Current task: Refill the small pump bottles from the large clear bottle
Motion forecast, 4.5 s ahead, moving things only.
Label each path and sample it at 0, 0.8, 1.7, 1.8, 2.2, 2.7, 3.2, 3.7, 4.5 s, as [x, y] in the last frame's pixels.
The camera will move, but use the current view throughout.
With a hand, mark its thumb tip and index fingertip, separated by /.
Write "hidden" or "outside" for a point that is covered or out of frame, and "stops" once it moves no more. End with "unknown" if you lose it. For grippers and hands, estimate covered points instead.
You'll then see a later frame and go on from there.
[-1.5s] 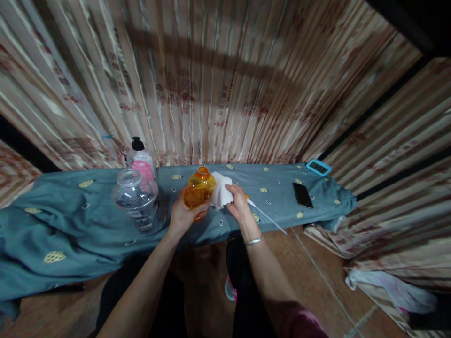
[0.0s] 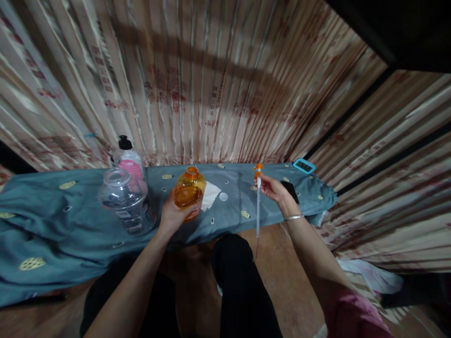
orange pump head with tube: [259, 177] [257, 138] [193, 163] [194, 164] [196, 158] [196, 160] [194, 162] stops
right hand: [253, 171]/[254, 177] [255, 135]/[256, 135] [185, 178]/[192, 174] [183, 177]/[191, 173] [258, 215]/[262, 203] [224, 280]/[219, 254] [185, 175]/[182, 167] [181, 177]/[184, 171] [184, 180]/[185, 172]

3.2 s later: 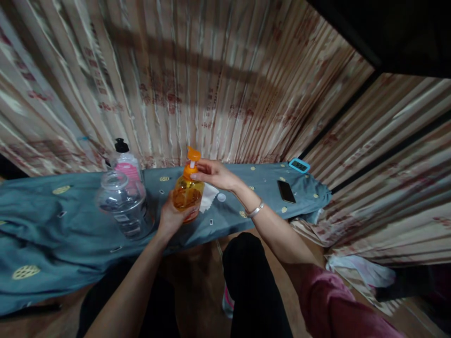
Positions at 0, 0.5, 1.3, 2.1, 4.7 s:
right hand: [183, 177]/[179, 169] [179, 179]/[182, 173] [182, 182]/[183, 173] [180, 179]/[183, 175] [199, 198]/[194, 190]

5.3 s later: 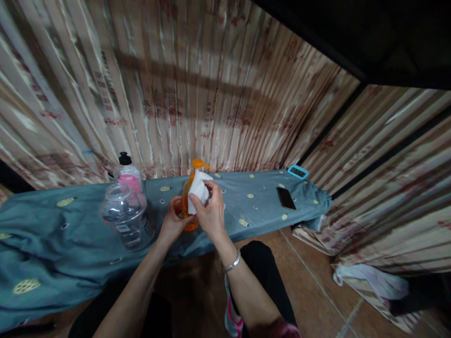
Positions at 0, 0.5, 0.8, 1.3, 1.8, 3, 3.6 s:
orange pump head with tube: [199, 166] [197, 177] [196, 176] [190, 177] [195, 175] hidden [195, 168]
white paper tissue: [199, 190] [207, 209] [209, 210] [195, 193] [204, 186] [204, 218] [199, 229]
right hand: [192, 194]/[200, 183] [196, 204]/[192, 202] [204, 204]/[193, 207] [188, 199]/[191, 183] [202, 177]/[191, 185] [195, 195]/[191, 199] [194, 202]/[186, 209]

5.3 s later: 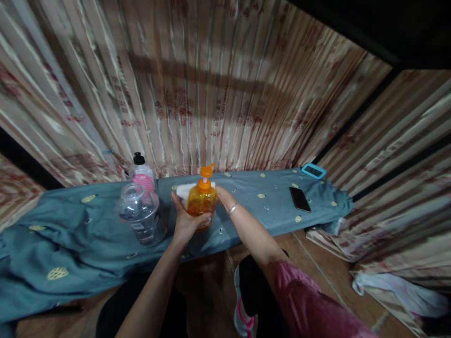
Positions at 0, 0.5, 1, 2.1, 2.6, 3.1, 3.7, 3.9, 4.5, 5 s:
orange bottle: [202, 202] [202, 204] [191, 201] [192, 195] [198, 197] [198, 197] [236, 175] [239, 174] stops
orange pump head with tube: [206, 178] [206, 178] [192, 173] [192, 165] [198, 169] [197, 169] [245, 146] [247, 147] [251, 152] [252, 152]
white paper tissue: hidden [217, 218] [227, 199] [208, 220] [210, 223] [210, 223] [210, 216] [208, 217] [207, 218] [201, 222]
left hand: [208, 213]/[175, 190] [209, 212]/[196, 200] [201, 210]/[183, 196] [203, 200]/[184, 189] [205, 203]/[189, 192] [204, 203]/[187, 187] [205, 225]/[208, 221] [204, 234]/[212, 230] [201, 230]/[209, 231] [184, 232]/[192, 235]

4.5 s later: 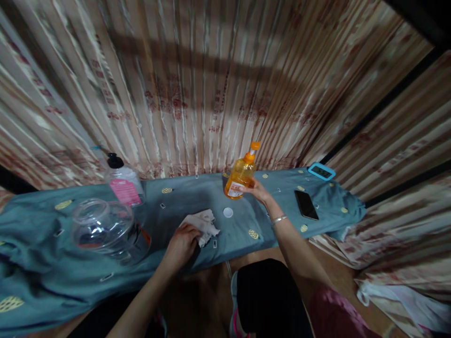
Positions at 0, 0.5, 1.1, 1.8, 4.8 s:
white paper tissue: [202, 225] [194, 230] [193, 229] [202, 237] [202, 237]
clear bottle with pink label: [125, 187] [125, 187] [125, 187] [125, 187] [189, 213]
left hand: [193, 239]/[203, 241] [174, 241]/[183, 245] [173, 240]/[188, 232] [121, 238]/outside [193, 221]/[182, 207]
right hand: [236, 181]/[238, 180] [205, 220]/[207, 209] [197, 221]/[194, 207] [181, 241]/[180, 221] unknown

